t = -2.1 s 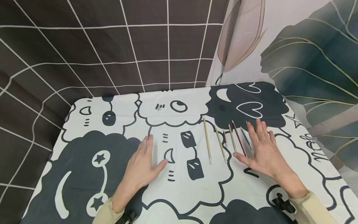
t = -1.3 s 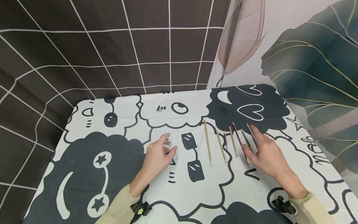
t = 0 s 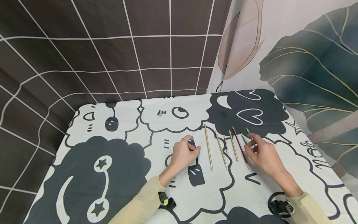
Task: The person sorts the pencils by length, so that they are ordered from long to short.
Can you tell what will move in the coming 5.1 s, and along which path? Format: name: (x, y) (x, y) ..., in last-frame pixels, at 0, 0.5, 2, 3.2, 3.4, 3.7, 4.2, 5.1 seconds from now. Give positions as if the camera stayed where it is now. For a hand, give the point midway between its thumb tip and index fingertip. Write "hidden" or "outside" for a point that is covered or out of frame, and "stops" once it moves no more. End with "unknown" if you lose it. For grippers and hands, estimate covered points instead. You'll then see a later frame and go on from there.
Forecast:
left hand: (199, 143) (206, 144) (213, 146) (212, 149) (211, 148) (211, 149) (211, 151) (206, 147)
right hand: (252, 143) (251, 143) (246, 142) (244, 147) (244, 147) (245, 148) (246, 148) (241, 145)

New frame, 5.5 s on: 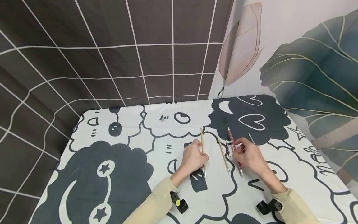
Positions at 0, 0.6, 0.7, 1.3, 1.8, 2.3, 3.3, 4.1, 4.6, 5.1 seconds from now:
long yellow pencil: (203, 152) (197, 154) (197, 155) (191, 156) (186, 156) (180, 157) (171, 158) (165, 159) (162, 159) (160, 159)
long red pencil: (235, 151) (229, 152) (228, 152) (221, 155) (219, 156) (216, 157) (213, 156) (211, 156) (209, 157) (208, 158)
left hand: (205, 151) (199, 153) (199, 152) (193, 154) (187, 154) (182, 155) (173, 157) (167, 157) (163, 158) (162, 159)
right hand: (239, 149) (233, 151) (232, 151) (226, 152) (222, 152) (220, 153) (217, 153) (215, 154) (213, 155) (211, 155)

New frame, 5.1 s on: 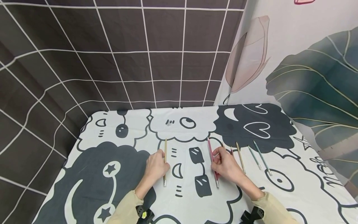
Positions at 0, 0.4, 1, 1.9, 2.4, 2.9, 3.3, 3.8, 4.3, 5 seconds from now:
long red pencil: (213, 162) (210, 163) (203, 162) (191, 163) (185, 163) (181, 162) (178, 162) (175, 161) stops
right hand: (217, 160) (214, 162) (206, 161) (194, 162) (188, 162) (183, 162) (180, 161) (177, 161) stops

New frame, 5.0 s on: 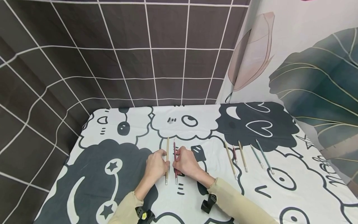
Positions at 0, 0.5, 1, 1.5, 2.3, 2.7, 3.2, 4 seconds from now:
left hand: (170, 159) (169, 159) (169, 158) (169, 153) (182, 156) (189, 157) (196, 158) (210, 158)
right hand: (178, 160) (177, 160) (177, 160) (183, 159) (191, 159) (198, 159) (207, 159) (223, 157)

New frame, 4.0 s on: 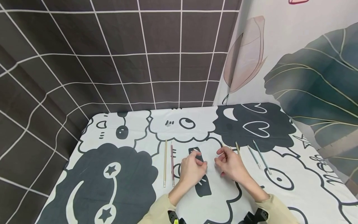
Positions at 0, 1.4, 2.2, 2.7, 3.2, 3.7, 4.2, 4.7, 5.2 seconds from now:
left hand: (206, 159) (224, 159) (231, 159) (232, 160) (233, 161) (232, 163) (231, 165) stops
right hand: (220, 158) (237, 155) (250, 154) (260, 153) (263, 154) (268, 154) (271, 154) (272, 156) (269, 156)

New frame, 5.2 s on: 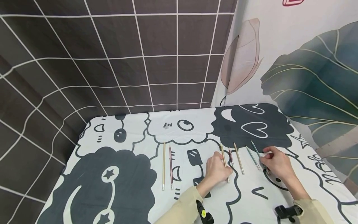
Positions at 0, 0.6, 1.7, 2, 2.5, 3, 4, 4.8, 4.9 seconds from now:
yellow pencil: (225, 163) (225, 163) (221, 162) (219, 161) (215, 161) (210, 160) (198, 161) (189, 161) (189, 161)
long teal pencil: (260, 157) (260, 158) (261, 156) (258, 156) (252, 157) (244, 158) (233, 158) (230, 159) (230, 159)
left hand: (229, 167) (228, 166) (225, 165) (223, 164) (218, 162) (212, 162) (201, 163) (191, 164) (191, 164)
right hand: (267, 156) (266, 158) (266, 157) (262, 156) (256, 157) (247, 159) (236, 158) (233, 160) (233, 160)

